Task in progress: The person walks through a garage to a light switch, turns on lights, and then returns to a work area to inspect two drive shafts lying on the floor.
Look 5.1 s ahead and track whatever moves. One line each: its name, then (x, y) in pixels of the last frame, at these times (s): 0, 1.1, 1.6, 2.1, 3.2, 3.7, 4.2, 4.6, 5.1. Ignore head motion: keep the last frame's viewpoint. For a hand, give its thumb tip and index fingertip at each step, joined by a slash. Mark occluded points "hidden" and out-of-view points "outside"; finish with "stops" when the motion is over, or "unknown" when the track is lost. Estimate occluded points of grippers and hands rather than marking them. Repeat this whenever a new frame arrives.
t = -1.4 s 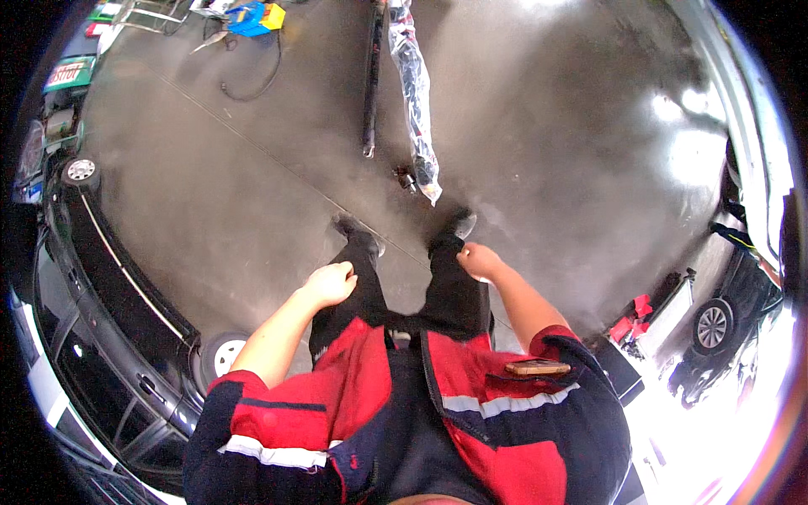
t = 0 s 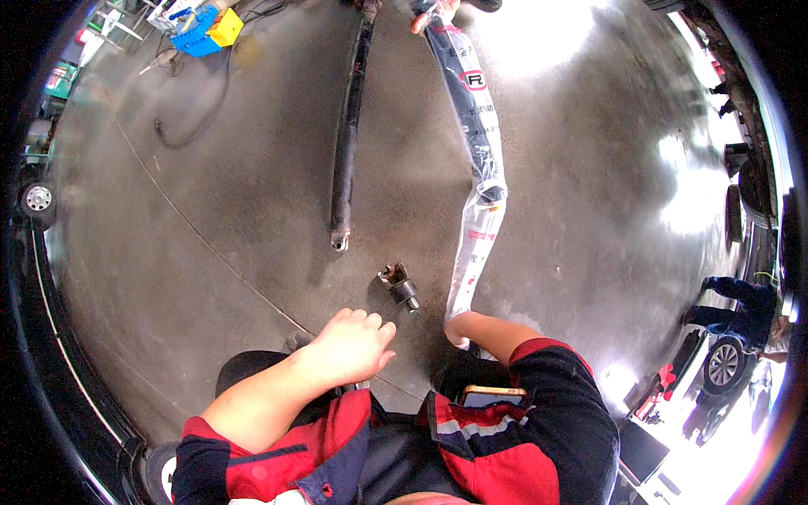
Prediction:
clear plastic sleeve: (487, 177) (533, 223) (597, 289) (636, 339) stops
yellow protective cap: (492, 207) (492, 207) (492, 207) (492, 207) (492, 207) (441, 190) (418, 217) (398, 249) (371, 364)
left hand: (388, 355)/(383, 334) (382, 357)/(378, 334) (383, 356)/(381, 330) (380, 362)/(379, 334) (380, 361)/(379, 334) (379, 369)/(377, 340) (380, 371)/(379, 341) (378, 362)/(375, 333) (364, 374)/(353, 359)
right hand: (467, 345)/(463, 341) (542, 353)/(546, 352) (557, 328)/(561, 330) (453, 283)/(455, 276) (459, 197)/(475, 191) (435, 196)/(440, 197) (417, 227)/(416, 228) (398, 263)/(400, 260) (401, 345)/(401, 335)

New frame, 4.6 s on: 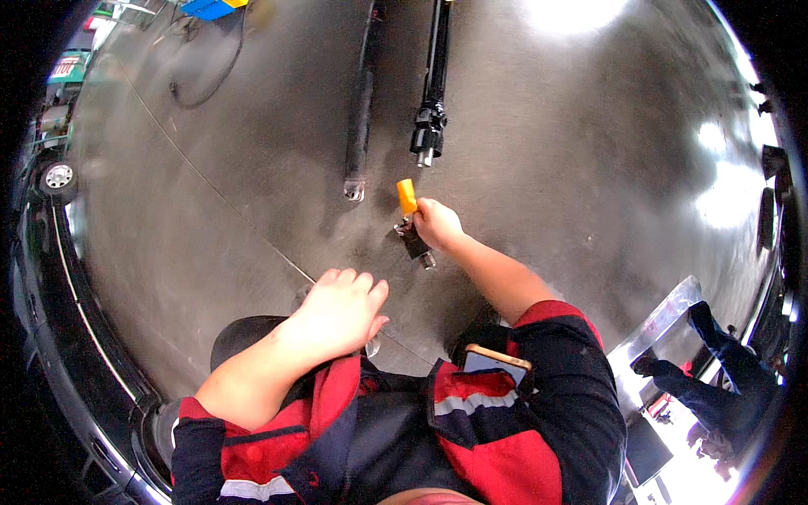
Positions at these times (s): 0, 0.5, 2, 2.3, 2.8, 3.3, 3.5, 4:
yellow protective cap: (407, 197) (339, 329) hidden hidden (361, 319) (402, 355) (415, 341) (417, 342)
left hand: (377, 321)/(376, 289) (361, 333)/(352, 316) (359, 320)/(364, 310) (363, 308)/(370, 299) (389, 272)/(389, 260) (380, 301)/(381, 283) (380, 306)/(380, 286) (380, 311)/(374, 290)
right hand: (414, 215)/(416, 213) (409, 304)/(410, 294) (466, 238)/(463, 235) (469, 236)/(469, 233) (482, 266)/(500, 249) (461, 270)/(474, 238) (462, 278)/(478, 250) (467, 282)/(484, 256)

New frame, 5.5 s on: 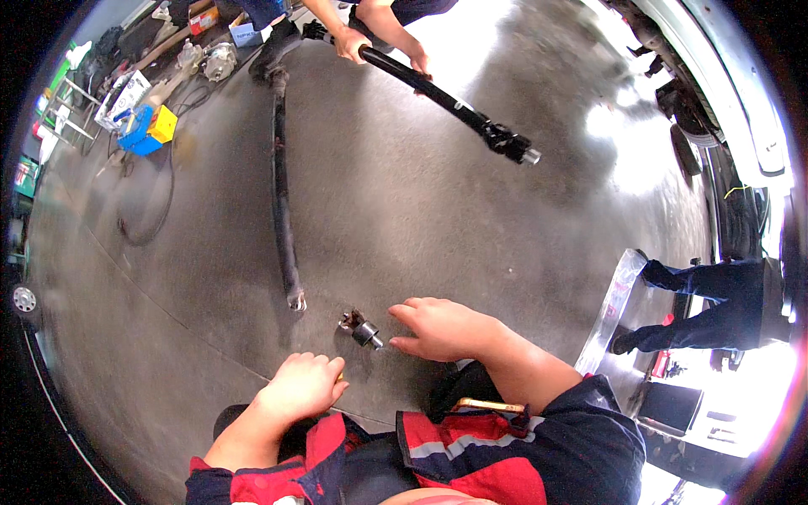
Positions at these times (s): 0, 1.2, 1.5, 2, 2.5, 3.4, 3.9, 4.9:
glossy black drive shaft: (423, 86) (423, 86) (423, 86) (311, 206) (310, 220) (276, 238) (272, 238) (272, 215)
right hand: (400, 343)/(404, 318) (398, 354)/(397, 325) (388, 322)/(396, 315) (347, 281)/(377, 272) (350, 302)/(374, 294) (320, 327)/(341, 308) stops

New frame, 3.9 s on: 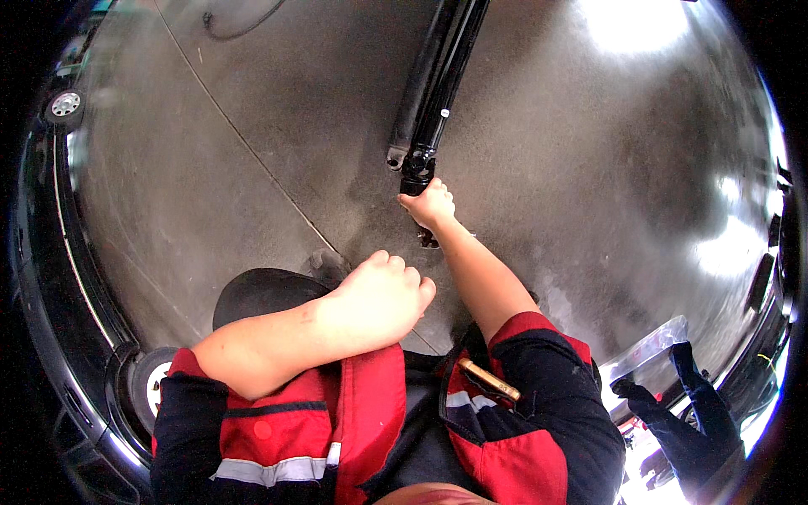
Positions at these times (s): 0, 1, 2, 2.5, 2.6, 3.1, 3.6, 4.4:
glossy black drive shaft: (453, 78) (480, 50) (484, 46) (485, 41) (484, 41) (483, 47) (465, 78) (459, 76)

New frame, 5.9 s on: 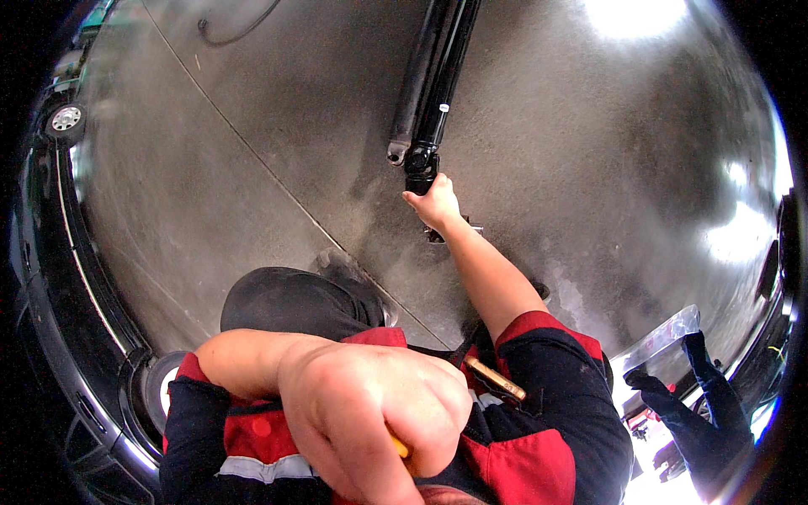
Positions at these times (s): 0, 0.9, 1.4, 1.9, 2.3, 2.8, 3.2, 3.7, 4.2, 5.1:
yellow protective cap: (399, 447) (385, 469) (389, 458) (449, 398) (449, 390) (457, 383) hidden hidden hidden hidden
glossy black drive shaft: hidden (450, 71) (450, 72) (450, 71) (449, 72) (449, 70) (441, 92) stops
short rusty metal yoke: (451, 230) (451, 230) (451, 230) (451, 230) (451, 230) (451, 230) (451, 230) (451, 230) (451, 230) (440, 212)
left hand: outside outside outside (469, 422)/(477, 410) (467, 416)/(476, 401) (473, 406)/(481, 389) (453, 332)/(450, 321) (437, 323)/(433, 310) (442, 320)/(436, 306) (422, 348)/(419, 342)

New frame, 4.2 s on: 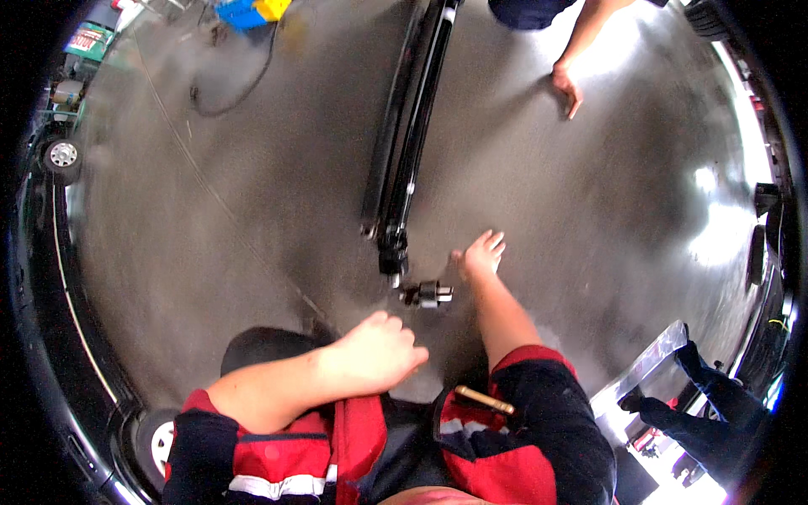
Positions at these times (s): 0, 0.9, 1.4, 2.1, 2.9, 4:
short rusty metal yoke: (425, 294) (414, 289) (371, 303) (355, 257) (353, 251) (357, 258)
left hand: (411, 371)/(406, 360) (397, 397)/(395, 392) (387, 400)/(385, 394) (372, 400)/(371, 392) stops
right hand: (458, 254)/(493, 232) (436, 303)/(437, 282) (380, 317)/(383, 327) (347, 275)/(358, 276) (348, 257)/(360, 267) (391, 349)/(406, 343)

